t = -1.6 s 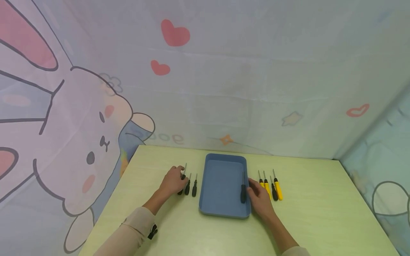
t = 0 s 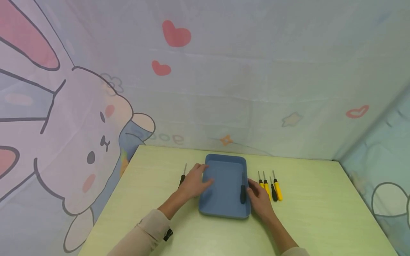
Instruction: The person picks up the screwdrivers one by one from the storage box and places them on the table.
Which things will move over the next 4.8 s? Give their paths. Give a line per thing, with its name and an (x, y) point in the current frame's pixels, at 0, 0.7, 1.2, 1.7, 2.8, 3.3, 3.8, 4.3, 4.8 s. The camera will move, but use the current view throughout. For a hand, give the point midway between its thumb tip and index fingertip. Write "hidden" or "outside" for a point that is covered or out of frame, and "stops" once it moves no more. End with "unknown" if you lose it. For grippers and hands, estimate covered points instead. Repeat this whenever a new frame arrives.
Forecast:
left hand: (209, 170) (215, 172) (221, 175) (228, 180) (238, 184) (240, 187) stops

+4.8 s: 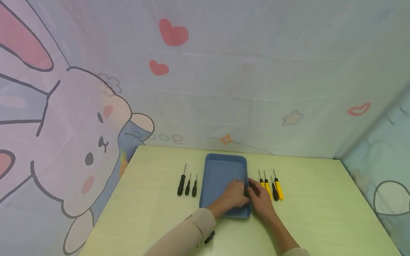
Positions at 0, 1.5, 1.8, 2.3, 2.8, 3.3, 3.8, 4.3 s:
black-handled screwdriver: (246, 190) (237, 185) (234, 183) (230, 181) (223, 181) (218, 178) (213, 177) (208, 174)
left hand: (242, 189) (235, 184) (232, 183) (228, 180) (222, 180) (217, 178) (212, 176) (208, 174)

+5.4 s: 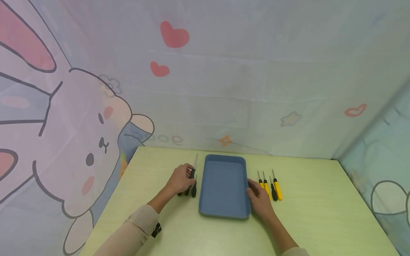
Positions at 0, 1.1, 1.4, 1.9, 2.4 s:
black-handled screwdriver: (193, 171) (180, 172) (178, 172) (174, 175) (174, 177)
left hand: (193, 171) (181, 171) (179, 172) (176, 174) (175, 176)

